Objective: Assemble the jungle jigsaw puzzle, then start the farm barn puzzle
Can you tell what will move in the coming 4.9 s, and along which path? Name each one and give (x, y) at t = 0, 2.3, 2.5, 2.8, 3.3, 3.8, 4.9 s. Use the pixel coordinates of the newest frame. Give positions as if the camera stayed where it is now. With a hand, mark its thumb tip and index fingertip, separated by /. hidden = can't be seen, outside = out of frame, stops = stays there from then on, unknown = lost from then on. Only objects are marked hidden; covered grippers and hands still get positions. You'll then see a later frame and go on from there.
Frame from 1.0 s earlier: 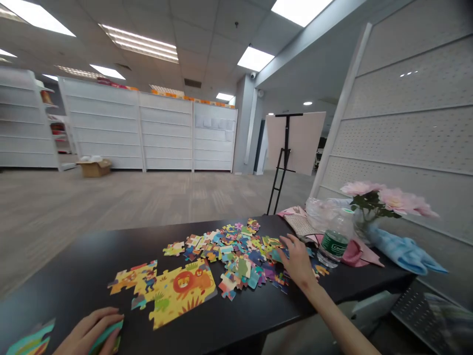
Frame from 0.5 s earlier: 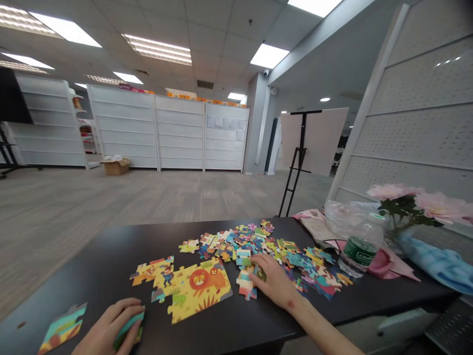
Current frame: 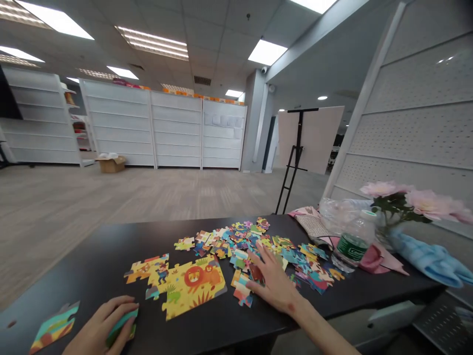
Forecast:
teal and green puzzle piece: (123, 325) (117, 322) (112, 323) (86, 322) (86, 322) (79, 320) (131, 329)
yellow, teal and grey puzzle piece: hidden (242, 249) (221, 258) (167, 283) (133, 300) (149, 288) (107, 309)
left hand: (133, 322)/(137, 308) (125, 333)/(133, 292) (115, 337)/(123, 302) (112, 310)/(118, 289) (136, 310)/(132, 292) (119, 330)/(126, 303) (101, 312)/(110, 294)
right hand: (248, 281)/(248, 253) (238, 255)/(238, 243) unknown

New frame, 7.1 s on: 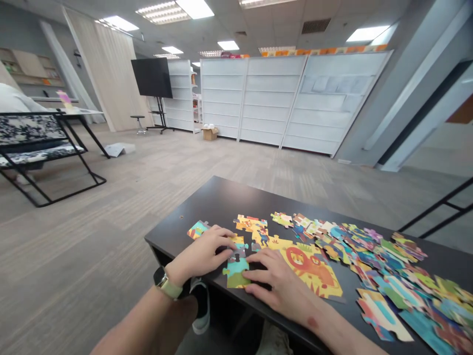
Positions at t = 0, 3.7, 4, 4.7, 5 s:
teal and green puzzle piece: (237, 273) hidden hidden hidden (228, 272)
yellow, teal and grey puzzle piece: (238, 246) (258, 244) (257, 244) (250, 240) (247, 240)
left hand: (231, 251)/(240, 252) (247, 259)/(258, 244) (246, 258)/(257, 243) (245, 256)/(250, 239) (243, 248)/(252, 230)

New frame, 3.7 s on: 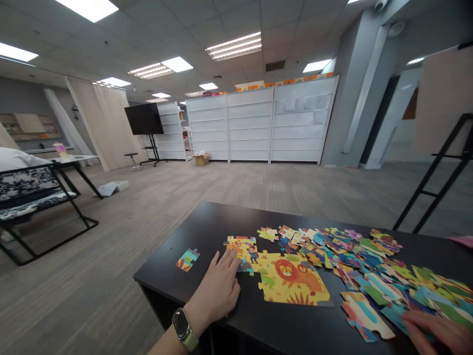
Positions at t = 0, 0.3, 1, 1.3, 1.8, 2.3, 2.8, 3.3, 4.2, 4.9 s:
yellow, teal and grey puzzle piece: (243, 264) (242, 264) (236, 262) (233, 262) (230, 263) (230, 264) (214, 261) (217, 263) stops
left hand: (234, 282)/(244, 264) (232, 281)/(242, 263) (231, 279)/(237, 260) (229, 271)/(236, 251) (225, 270)/(231, 258) (228, 271)/(234, 258) (213, 267)/(218, 256) (212, 258)/(215, 253) (265, 284)/(264, 261) (261, 274)/(266, 253)

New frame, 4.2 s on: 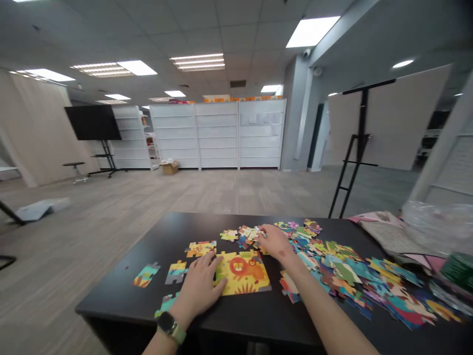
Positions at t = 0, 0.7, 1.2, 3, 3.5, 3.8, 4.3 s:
yellow and orange puzzle piece: (260, 235) (260, 231) (199, 234) (187, 256) (188, 253) (188, 252) (179, 250)
left hand: (223, 279)/(223, 259) (218, 270)/(223, 251) (198, 237)/(196, 230) (194, 254)/(191, 252) unknown
right hand: (259, 235)/(257, 233) (263, 227)/(264, 228) (233, 243)/(230, 243) (246, 248)/(240, 243) (244, 248)/(244, 247) (252, 244)/(254, 245) (255, 240)/(260, 239)

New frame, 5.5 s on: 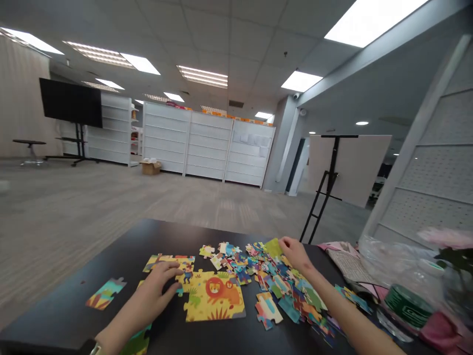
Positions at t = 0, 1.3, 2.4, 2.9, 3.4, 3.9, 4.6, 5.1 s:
green puzzle piece with cream edge: (273, 248) (194, 285) (195, 287) (204, 300) (203, 314) (183, 317) (187, 314) (229, 312)
left hand: (179, 282)/(184, 274) (182, 282)/(196, 265) (191, 284)/(197, 269) (199, 297)/(206, 281) (197, 309)/(204, 305) (179, 308)/(187, 306) (185, 303)/(189, 302) (230, 306)/(239, 298)
right hand: (278, 241)/(279, 250) (199, 276)/(195, 261) (223, 260)/(218, 258) (236, 257)/(232, 258) (236, 258)/(225, 255) (233, 265)/(230, 258) (240, 245)/(238, 244) (299, 292)/(305, 279)

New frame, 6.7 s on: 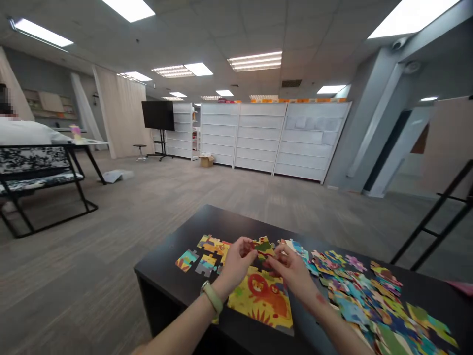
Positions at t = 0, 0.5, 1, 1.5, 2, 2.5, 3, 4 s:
green puzzle piece with cream edge: hidden (323, 319) (323, 319) (323, 319) (323, 319) (323, 311) (275, 255) (274, 261)
yellow puzzle piece with green leaves and branch: (264, 248) (255, 263) (283, 263) (275, 265) (275, 270) stops
left hand: (261, 250)/(256, 248) (250, 249)/(251, 243) (281, 300)/(279, 275) (268, 307)/(270, 285) (274, 307)/(283, 289) (281, 302)/(289, 291) (289, 310)/(289, 290) (270, 284)/(274, 263)
right hand: (268, 259)/(274, 257) (283, 259)/(279, 255) (284, 255)/(287, 254) (281, 261)/(282, 259) (303, 254)/(299, 253) (329, 321)/(322, 298) (271, 246)/(273, 246) (274, 253)/(276, 250)

